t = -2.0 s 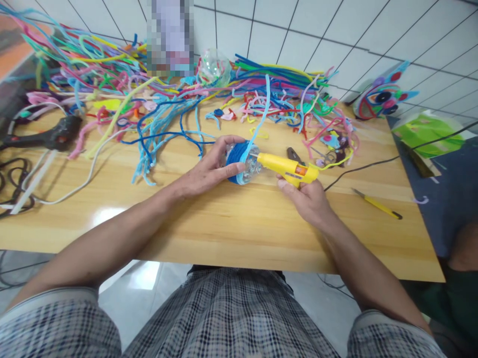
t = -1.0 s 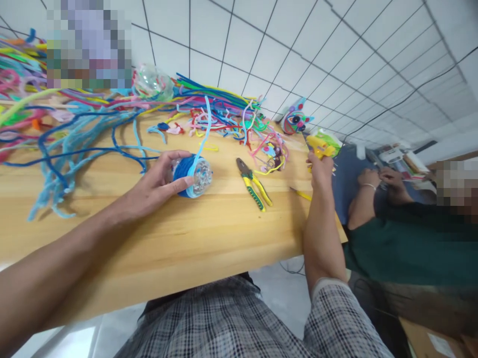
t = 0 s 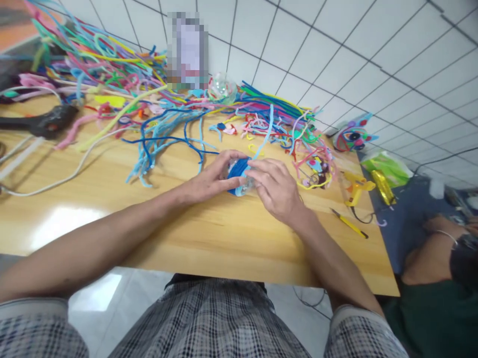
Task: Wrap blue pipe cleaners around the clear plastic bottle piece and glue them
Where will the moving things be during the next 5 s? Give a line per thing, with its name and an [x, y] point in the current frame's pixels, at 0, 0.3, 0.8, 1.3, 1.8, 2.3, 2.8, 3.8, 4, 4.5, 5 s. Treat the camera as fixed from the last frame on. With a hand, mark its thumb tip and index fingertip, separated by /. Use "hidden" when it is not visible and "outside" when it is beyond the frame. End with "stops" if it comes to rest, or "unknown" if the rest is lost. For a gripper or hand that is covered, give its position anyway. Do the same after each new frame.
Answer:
right hand: [257, 182]/[239, 173] [257, 180]/[245, 165] [255, 182]/[245, 166] [250, 188]/[244, 170] [244, 190]/[242, 171] [244, 187]/[243, 173] [243, 187]/[244, 174] [243, 189]/[243, 172] [243, 189]/[243, 172] [241, 192]/[242, 173] [242, 191]/[246, 167]

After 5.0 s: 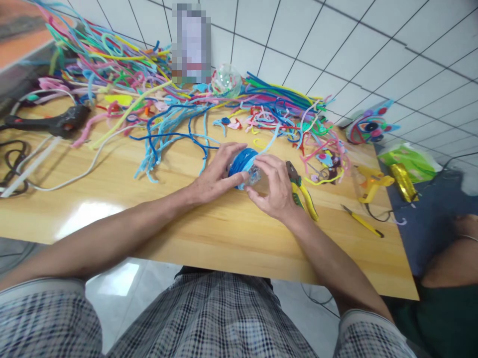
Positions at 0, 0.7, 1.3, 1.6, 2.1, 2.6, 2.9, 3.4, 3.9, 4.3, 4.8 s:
clear plastic bottle piece with blue pipe cleaners: [243, 168] [242, 170] [242, 170] [242, 171] [243, 171] [243, 170] [248, 171] [259, 163] [251, 169] [244, 176] [249, 174]
left hand: [248, 177]/[248, 149] [248, 174]/[245, 153] [246, 172]/[241, 152] [247, 173]/[241, 151] [245, 178]/[245, 153] [246, 185]/[244, 153] [240, 173]/[241, 149] [231, 161]/[241, 148] [246, 177]/[247, 148] [248, 181]/[250, 152] [250, 183]/[249, 152]
right hand: [247, 186]/[250, 162] [244, 190]/[248, 165] [246, 187]/[246, 162] [245, 186]/[248, 161] [245, 188]/[250, 164] [240, 193]/[254, 163] [241, 189]/[258, 160] [268, 170]/[269, 149] [248, 186]/[262, 156] [245, 192]/[247, 171] [245, 194]/[263, 161]

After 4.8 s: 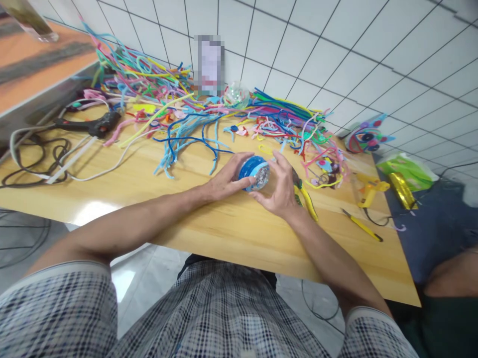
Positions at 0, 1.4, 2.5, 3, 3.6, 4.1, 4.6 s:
left hand: [255, 181]/[255, 155] [255, 190]/[260, 160] [254, 192]/[261, 159] [255, 188]/[259, 156] stops
right hand: [250, 192]/[267, 162] [252, 193]/[267, 167] [253, 193]/[258, 172] [255, 191]/[271, 164] stops

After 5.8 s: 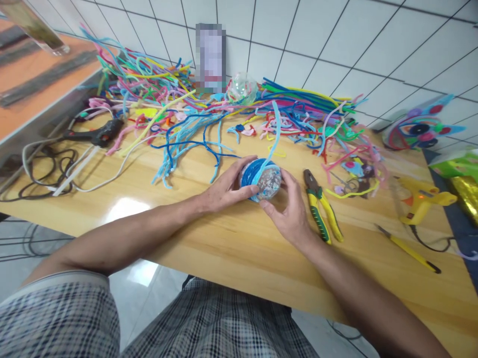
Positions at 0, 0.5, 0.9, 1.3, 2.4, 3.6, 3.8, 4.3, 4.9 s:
left hand: [258, 191]/[258, 158] [256, 193]/[257, 159] [256, 198]/[257, 158] [255, 193]/[256, 159] [258, 193]/[258, 160] [256, 203]/[259, 162] [256, 199]/[258, 162] [261, 198]/[262, 161] [258, 203]/[261, 162]

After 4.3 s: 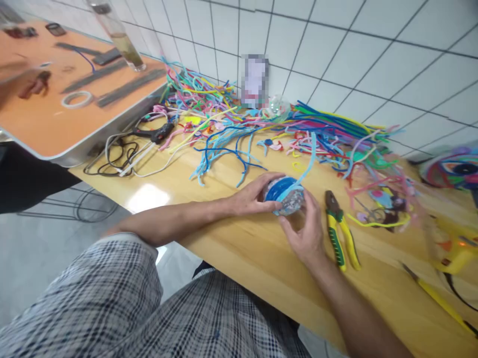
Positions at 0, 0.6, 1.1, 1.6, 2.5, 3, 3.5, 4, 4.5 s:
left hand: [282, 210]/[288, 176] [279, 214]/[286, 177] [280, 208]/[284, 176] [277, 210]/[283, 177] [278, 208]/[283, 176] [277, 212]/[286, 175] [278, 204]/[281, 175] [279, 201]/[280, 173] [278, 201]/[278, 174]

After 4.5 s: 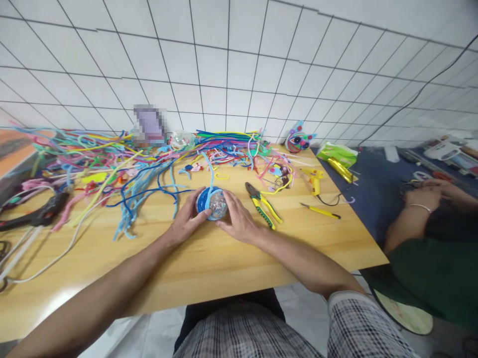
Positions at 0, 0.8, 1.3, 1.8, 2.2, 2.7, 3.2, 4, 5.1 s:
clear plastic bottle piece with blue pipe cleaners: [211, 204] [214, 204] [213, 204] [212, 204] [213, 204] [212, 202] [210, 205] [210, 203] [216, 194]
left hand: [210, 210]/[205, 189] [212, 212]/[207, 189] [212, 212]/[207, 189] [211, 213]/[206, 191] [211, 213]/[206, 191] [212, 211]/[206, 189] [210, 212]/[203, 190] [209, 211]/[203, 189] [218, 196]/[209, 181]
right hand: [217, 222]/[223, 190] [219, 222]/[224, 191] [219, 223]/[223, 191] [218, 223]/[223, 191] [218, 223]/[224, 191] [218, 221]/[223, 190] [214, 224]/[223, 190] [215, 221]/[222, 188] [215, 212]/[225, 178]

